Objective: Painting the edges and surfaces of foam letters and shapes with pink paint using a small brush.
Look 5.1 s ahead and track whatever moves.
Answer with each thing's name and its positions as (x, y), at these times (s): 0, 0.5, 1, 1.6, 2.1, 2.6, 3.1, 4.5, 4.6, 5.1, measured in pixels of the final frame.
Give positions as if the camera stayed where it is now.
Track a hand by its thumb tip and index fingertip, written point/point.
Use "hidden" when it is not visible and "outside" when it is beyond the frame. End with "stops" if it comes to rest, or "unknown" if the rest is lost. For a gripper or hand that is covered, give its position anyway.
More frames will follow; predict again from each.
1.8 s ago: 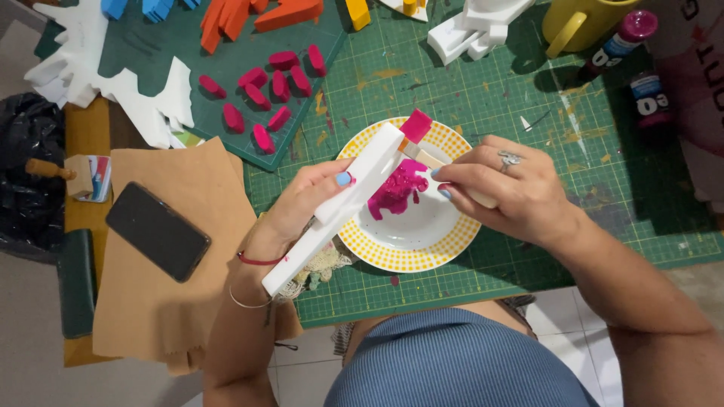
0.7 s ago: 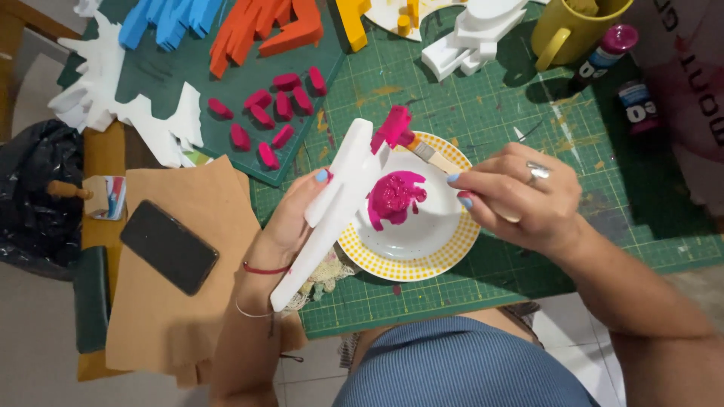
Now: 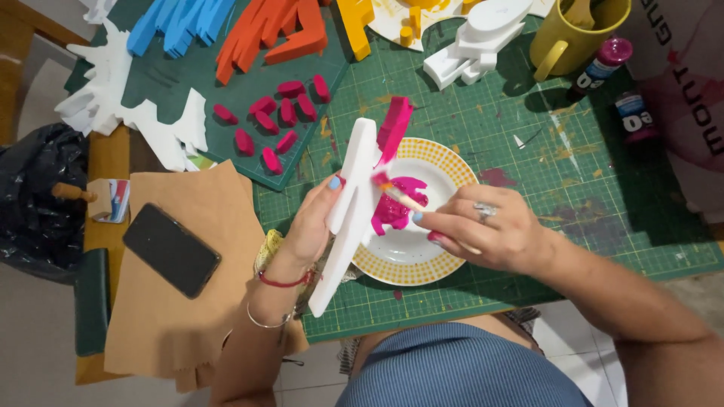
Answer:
white and pink foam zigzag shape: (360, 201) (361, 201) (345, 202) (332, 183) (334, 188) (343, 193) stops
small wooden-handled paintbrush: (424, 213) (458, 178) (494, 142) (446, 183) (433, 214) (471, 153) (460, 157) (462, 195) (472, 195) (439, 179)
left hand: (341, 181)/(365, 175) (343, 185)/(371, 178) (327, 176)/(359, 196) (311, 164)/(338, 155) (321, 164)/(334, 150) (329, 173)/(343, 156) (341, 180)/(354, 160) (332, 183)/(347, 163) (330, 183)/(341, 165) (335, 174)/(349, 156)
right hand: (436, 231)/(418, 219) (467, 190)/(451, 177) (514, 142)/(493, 143) (446, 181)/(438, 180) (425, 221)/(422, 216) (495, 164)/(473, 157) (478, 179)/(457, 168) (483, 223)/(457, 201) (501, 217)/(472, 203) (445, 209)/(434, 190)

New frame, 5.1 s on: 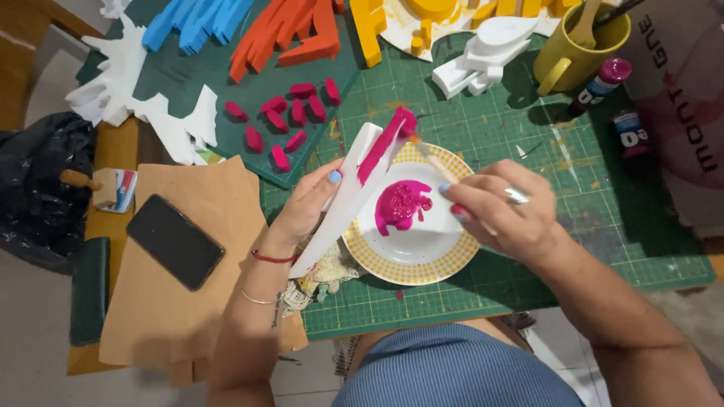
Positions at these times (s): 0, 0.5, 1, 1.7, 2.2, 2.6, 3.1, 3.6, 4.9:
white and pink foam zigzag shape: (353, 192) (351, 189) (355, 190) (347, 174) (350, 175) (349, 177) (353, 181) (350, 181) (355, 186)
small wooden-handled paintbrush: (450, 181) (443, 191) (444, 180) (436, 211) (440, 200) (439, 190) (421, 191) (446, 174) (432, 182)
left hand: (346, 174)/(359, 158) (340, 176)/(355, 159) (344, 176)/(358, 159) (328, 164)/(343, 147) (332, 166)/(346, 148) (331, 167)/(343, 150) (338, 167)/(352, 153) (338, 167)/(350, 152) (344, 172)/(358, 155)
right hand: (455, 210)/(445, 192) (458, 220)/(444, 202) (451, 205)/(441, 190) (432, 221)/(421, 215) (435, 210)/(424, 202) (439, 196)/(432, 194) (429, 207)/(410, 197) (460, 192)/(443, 180) (448, 194)/(427, 186)

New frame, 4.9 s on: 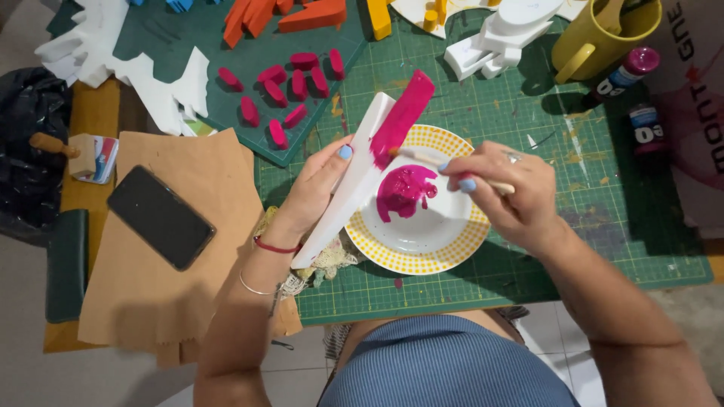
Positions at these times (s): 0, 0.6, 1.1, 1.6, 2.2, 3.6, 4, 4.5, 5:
white and pink foam zigzag shape: (361, 168) (358, 165) (353, 160) (358, 162) (360, 164) (353, 146) (363, 141) stops
small wooden-handled paintbrush: (449, 168) (446, 182) (420, 210) (423, 199) (423, 202) (436, 196) (466, 170) (495, 153) (496, 145)
left hand: (352, 152)/(366, 135) (345, 147)/(359, 132) (339, 144)/(352, 128) (344, 145)/(357, 127) (346, 148)/(360, 132) (339, 142)/(344, 117) (343, 148)/(342, 119) (357, 165)/(345, 122) (358, 165)/(346, 122)
right hand: (466, 182)/(443, 173) (456, 203)/(437, 188) (441, 227)/(417, 217) (443, 217)/(426, 207) (434, 216)/(417, 208) (435, 205)/(429, 202) (475, 162)/(463, 171) (528, 136)/(511, 151) (523, 139)/(517, 145)

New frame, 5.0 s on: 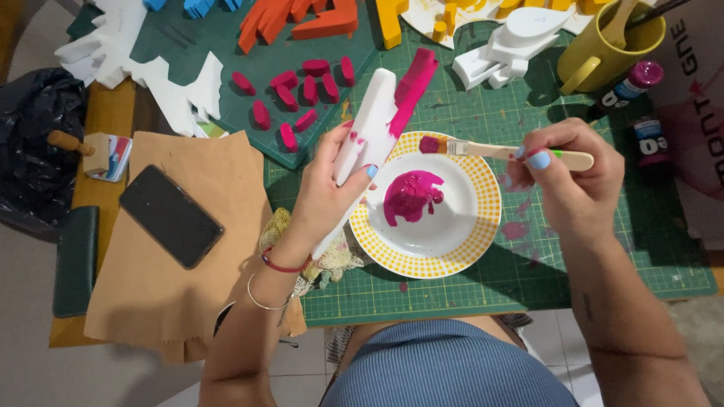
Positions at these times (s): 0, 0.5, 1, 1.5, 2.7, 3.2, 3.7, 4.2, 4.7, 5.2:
white and pink foam zigzag shape: (374, 141) (384, 161) (388, 167) (389, 168) (401, 177) (401, 172) (398, 161) (404, 162) (399, 156) (398, 156)
small wooden-handled paintbrush: (506, 153) (483, 160) (467, 162) (499, 136) (501, 160) (557, 131) (501, 163) (477, 164) (494, 164) (496, 160)
left hand: (369, 170)/(358, 128) (382, 191)/(375, 133) (385, 206)/(381, 144) (381, 196)/(378, 139) (382, 208)/(392, 156) (382, 201)/(392, 147) (377, 192)/(384, 140) (382, 199)/(390, 142) (379, 196)/(385, 138) (379, 196)/(386, 136)
right hand: (533, 148)/(527, 153) (505, 155)/(493, 159) (478, 161)/(468, 162) (514, 134)/(500, 135) (519, 158)/(504, 165) (596, 127)/(583, 133) (509, 179)/(507, 173) (473, 172)/(473, 158) (497, 192)/(487, 168) (501, 183)/(492, 162)

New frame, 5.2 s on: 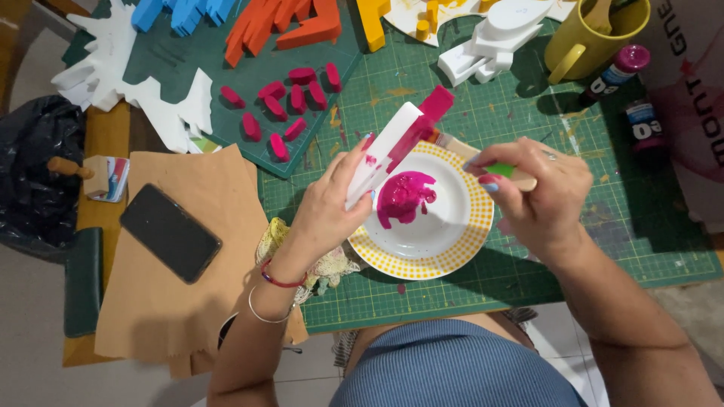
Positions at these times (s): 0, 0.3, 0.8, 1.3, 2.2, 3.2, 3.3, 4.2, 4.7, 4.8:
white and pink foam zigzag shape: (385, 158) (386, 159) (383, 155) (376, 150) (371, 166) (389, 207) stops
small wooden-handled paintbrush: (477, 157) (465, 148) (464, 149) (466, 138) (595, 106) (531, 137) (507, 145) (495, 147) stops
left hand: (368, 199)/(370, 140) (370, 199)/(371, 141) (370, 199)/(368, 140) (366, 193)/(355, 137) (361, 202)/(355, 141) (354, 232)/(372, 180) stops
right hand: (483, 180)/(475, 158) (463, 165)/(462, 146) (465, 160)/(458, 143) (501, 135)/(468, 134) (674, 119)/(643, 114) (581, 123)/(549, 131) (550, 127)/(528, 137) (524, 139)/(506, 144) (538, 137)/(518, 145) (538, 138)/(519, 144)

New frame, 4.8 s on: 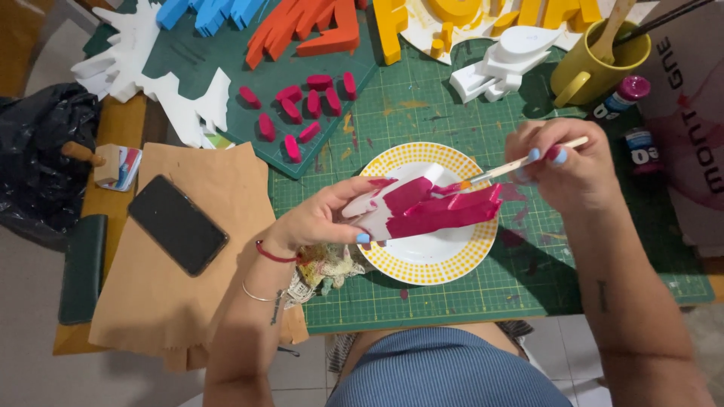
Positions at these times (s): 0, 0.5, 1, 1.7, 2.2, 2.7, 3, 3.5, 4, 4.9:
white and pink foam zigzag shape: (402, 211) (402, 206) (400, 204) (398, 198) (396, 194) (393, 189) (395, 193) (395, 195) (393, 195) (407, 221)
small wooden-handled paintbrush: (512, 165) (505, 173) (536, 155) (513, 147) (512, 148) (524, 129) (522, 127) (513, 138) (506, 138) (481, 192)
left hand: (364, 239)/(383, 186) (369, 235)/(390, 182) (364, 234)/(386, 183) (367, 230)/(388, 177) (368, 226)/(389, 169) (364, 224)/(386, 162) (366, 228)/(389, 168) (366, 228)/(391, 172) (363, 228)/(389, 171) (369, 241)/(399, 193)
right hand: (553, 154)/(533, 160) (532, 172)/(511, 174) (588, 150)/(556, 157) (560, 141)/(528, 145) (563, 140)/(532, 145) (576, 123)/(549, 130) (560, 123)/(549, 119) (543, 141)/(536, 129) (535, 141)/(526, 129) (508, 190)/(494, 191)

